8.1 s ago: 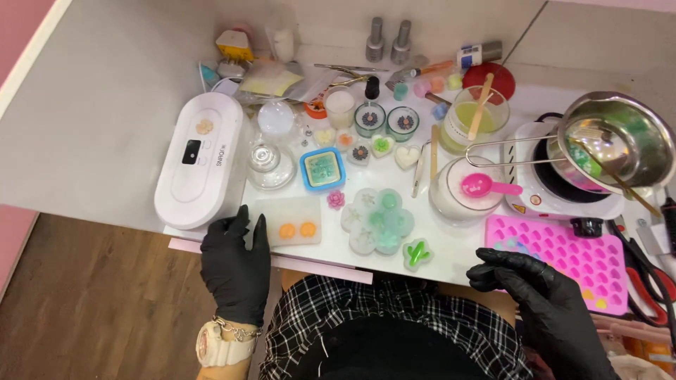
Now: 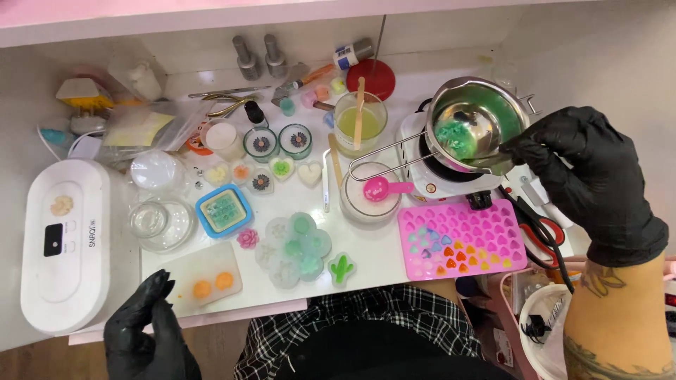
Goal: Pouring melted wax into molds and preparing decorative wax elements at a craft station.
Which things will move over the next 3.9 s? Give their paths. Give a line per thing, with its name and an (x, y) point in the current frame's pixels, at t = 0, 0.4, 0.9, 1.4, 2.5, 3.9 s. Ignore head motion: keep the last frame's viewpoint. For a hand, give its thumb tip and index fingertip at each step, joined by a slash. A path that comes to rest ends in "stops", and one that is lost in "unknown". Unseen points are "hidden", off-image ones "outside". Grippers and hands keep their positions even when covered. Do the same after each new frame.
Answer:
gold stirring spoon: (490, 157) (480, 150) (502, 155) (507, 146) (496, 150) (487, 135)
left hand: (167, 301)/(164, 280) (316, 246)/(307, 203) (399, 182)/(406, 139) (396, 177)/(403, 136) (394, 177)/(401, 136) (391, 181)/(401, 141)
right hand: (520, 148)/(520, 140) (515, 151)/(502, 139) (518, 154)/(511, 142) (535, 156)/(529, 143) (528, 142)/(524, 134) (521, 143)/(512, 135)

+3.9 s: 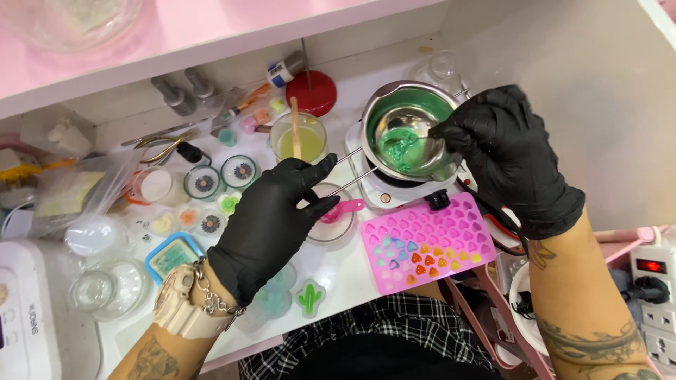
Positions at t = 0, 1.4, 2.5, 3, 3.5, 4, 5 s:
gold stirring spoon: (423, 138) (423, 158) (428, 136) (421, 135) (425, 159) (416, 158) (442, 141)
right hand: (457, 142)/(447, 135) (452, 144)/(440, 137) (457, 126)/(449, 124) (448, 131)/(442, 124) (452, 152)/(450, 141) (456, 166)/(447, 144) (433, 208)/(460, 195)

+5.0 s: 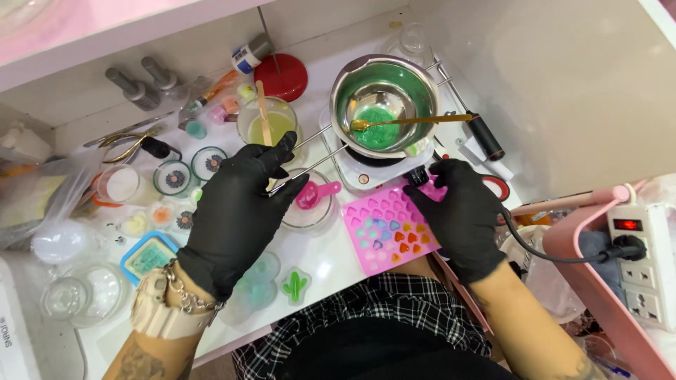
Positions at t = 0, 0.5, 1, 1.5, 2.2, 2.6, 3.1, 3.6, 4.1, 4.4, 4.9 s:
gold stirring spoon: (412, 120) (412, 120) (407, 122) (402, 116) (409, 119) (417, 117) (404, 125) (390, 117) (405, 128) stops
steel melting pot with wire handle: (384, 107) (386, 114) (381, 110) (381, 108) (382, 111) (385, 110) (381, 111) (378, 112) (373, 116) stops
right hand: (409, 190)/(433, 174) (408, 186)/(428, 185) (458, 126)/(466, 107) (444, 106)/(431, 95) (446, 123)/(435, 107) (457, 121)/(442, 102) (436, 138)/(432, 120) (430, 129)/(427, 110) (419, 189)/(430, 177) (401, 189)/(424, 187) (400, 190)/(424, 184)

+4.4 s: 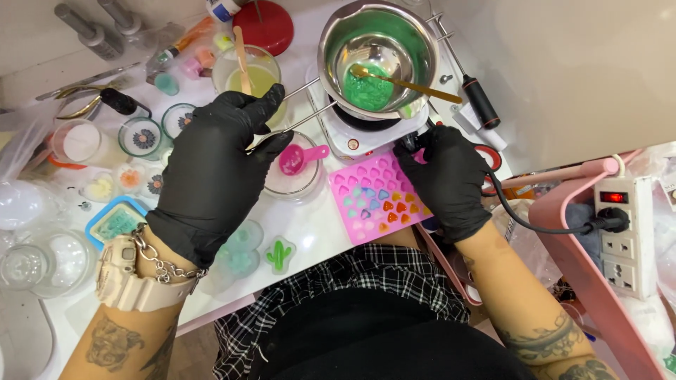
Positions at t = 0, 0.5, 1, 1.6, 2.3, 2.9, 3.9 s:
left hand: (285, 141)/(279, 94) (285, 141)/(280, 94) (283, 143)/(280, 96) (283, 144)/(278, 95) (284, 145)/(277, 96) (293, 150)/(279, 88) (256, 258)/(244, 242)
right hand: (398, 151)/(422, 150) (397, 152)/(422, 147) (399, 157)/(424, 150) (394, 153)/(420, 146) (401, 155)/(423, 150) (513, 227)/(509, 219) (506, 225)/(491, 222)

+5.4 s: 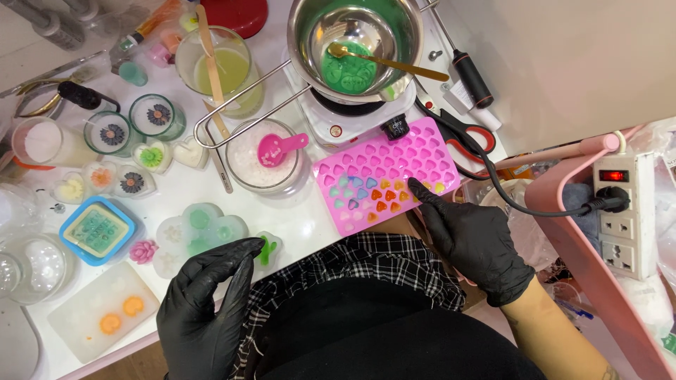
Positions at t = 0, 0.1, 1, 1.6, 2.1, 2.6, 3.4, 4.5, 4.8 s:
gold stirring spoon: (388, 63) (388, 63) (388, 63) (388, 63) (388, 63) (388, 63) (388, 63) (396, 66) (364, 41)
steel melting pot with wire handle: (355, 42) (355, 42) (355, 42) (355, 42) (355, 42) (355, 42) (355, 42) (370, 46) (366, 45)
left hand: (250, 267)/(244, 248) (250, 267)/(244, 248) (246, 267)/(238, 246) (244, 270)/(237, 250) (245, 267)/(238, 249) (243, 270)/(237, 252) (232, 262)/(221, 244) (281, 138)/(257, 79) (278, 133)/(260, 81)
right hand: (420, 220)/(412, 181) (419, 220)/(413, 181) (493, 185)/(493, 173) (431, 215)/(429, 193) (455, 204)/(451, 191) (563, 185)/(555, 174) (536, 117)/(517, 96) (433, 77)/(440, 60) (405, 25)/(409, 6)

